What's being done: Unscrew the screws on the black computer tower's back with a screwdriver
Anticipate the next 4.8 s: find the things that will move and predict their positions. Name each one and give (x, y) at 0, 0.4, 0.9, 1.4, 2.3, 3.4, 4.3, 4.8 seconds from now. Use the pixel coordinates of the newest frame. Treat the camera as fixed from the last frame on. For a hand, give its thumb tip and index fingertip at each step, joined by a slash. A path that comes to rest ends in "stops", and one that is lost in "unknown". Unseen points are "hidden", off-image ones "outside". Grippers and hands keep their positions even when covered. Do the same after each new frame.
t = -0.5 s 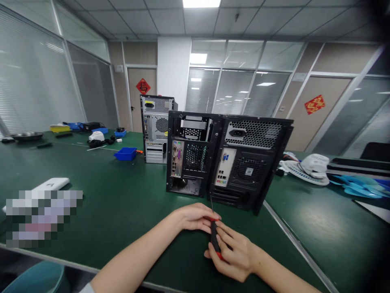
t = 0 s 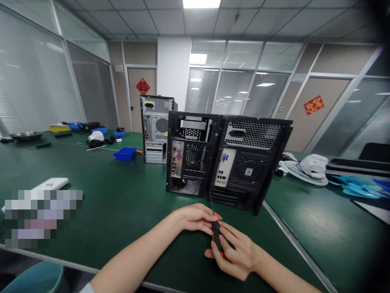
left hand: (221, 221)/(221, 220) (222, 221)/(221, 219) (222, 219)/(219, 218) (222, 217)/(218, 219) (223, 217)/(213, 219) (226, 219)/(215, 223) (220, 220)/(222, 222) (216, 221)/(220, 219)
right hand: (208, 250)/(212, 247) (209, 252)/(212, 246) (218, 268)/(210, 255) (211, 256)/(201, 254) (214, 263)/(200, 254) (215, 259)/(206, 255) (214, 248)/(216, 259) (212, 245)/(218, 251)

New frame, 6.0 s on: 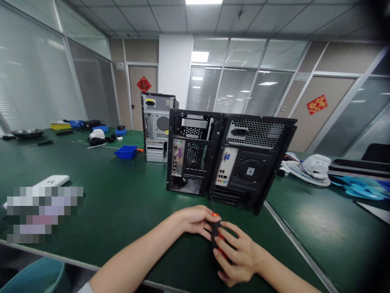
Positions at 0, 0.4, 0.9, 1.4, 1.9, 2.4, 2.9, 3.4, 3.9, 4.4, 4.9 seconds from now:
left hand: (223, 222)/(220, 221) (223, 221)/(218, 219) (225, 220)/(216, 220) (228, 221)/(215, 219) (230, 225)/(217, 219) (227, 219)/(218, 219) (224, 217)/(217, 217) (219, 223)/(219, 214) (219, 226)/(218, 215) (222, 226)/(218, 218) (226, 224)/(217, 219)
right hand: (221, 273)/(215, 254) (216, 257)/(208, 256) (217, 264)/(201, 256) (217, 260)/(202, 250) (217, 259)/(206, 251) (214, 254)/(210, 254) (212, 254)/(213, 257) (212, 251)/(220, 259) (213, 252)/(220, 255) (219, 268)/(212, 255) (219, 270)/(207, 255)

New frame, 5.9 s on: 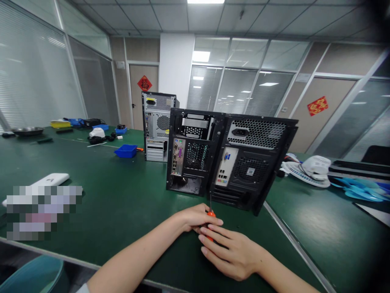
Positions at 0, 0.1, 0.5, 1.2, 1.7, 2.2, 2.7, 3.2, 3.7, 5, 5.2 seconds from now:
left hand: (228, 225)/(213, 219) (229, 226)/(214, 217) (228, 227)/(213, 214) (225, 227)/(212, 213) (225, 225)/(213, 214) (227, 220)/(215, 223) (223, 220)/(216, 225) (224, 223)/(217, 228) (224, 223)/(218, 229) stops
right hand: (215, 261)/(202, 251) (214, 259)/(202, 251) (214, 260)/(202, 251) (214, 261)/(200, 250) (214, 260)/(203, 250) (215, 258)/(205, 253) (214, 255)/(209, 254) (215, 255)/(213, 259) (217, 256)/(217, 263) (209, 253)/(215, 257) (209, 254)/(218, 260)

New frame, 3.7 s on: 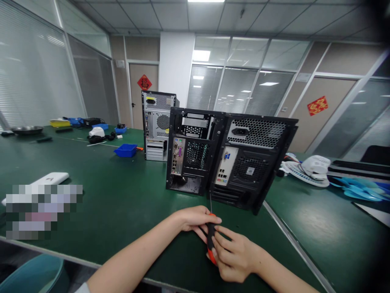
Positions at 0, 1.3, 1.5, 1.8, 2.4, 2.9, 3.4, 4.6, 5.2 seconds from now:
left hand: (224, 222)/(218, 228) (225, 225)/(219, 229) (225, 226)/(219, 230) (227, 227)/(220, 230) (224, 231)/(220, 230) (225, 228)/(218, 227) (226, 226)/(219, 225) (230, 227)/(211, 223) (228, 228)/(209, 222)
right hand: (217, 255)/(216, 262) (209, 251)/(214, 256) (209, 252)/(217, 258) (209, 252)/(218, 258) (208, 250)/(218, 252) (209, 253)/(215, 249) (212, 258)/(209, 248) (216, 258)/(202, 249) (214, 257)/(203, 248)

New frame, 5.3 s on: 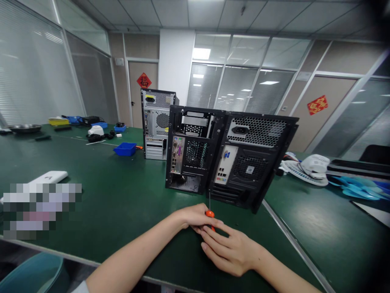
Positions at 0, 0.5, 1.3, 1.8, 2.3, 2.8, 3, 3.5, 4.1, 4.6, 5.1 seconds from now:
left hand: (228, 227)/(209, 222) (228, 222)/(212, 226) (227, 219)/(211, 225) (227, 224)/(215, 224) (222, 220)/(216, 224) (221, 223)/(216, 222) (220, 225)/(216, 221) (218, 225)/(216, 219) (220, 227)/(214, 217) (225, 227)/(215, 218) (228, 226)/(215, 220)
right hand: (214, 255)/(202, 248) (212, 254)/(204, 248) (211, 250)/(209, 252) (213, 250)/(212, 255) (208, 249)/(212, 254) (209, 249)/(213, 255) (208, 247)/(216, 254) (205, 248)/(218, 251) (206, 256)/(212, 249) (213, 255)/(210, 251) (215, 254)/(207, 251)

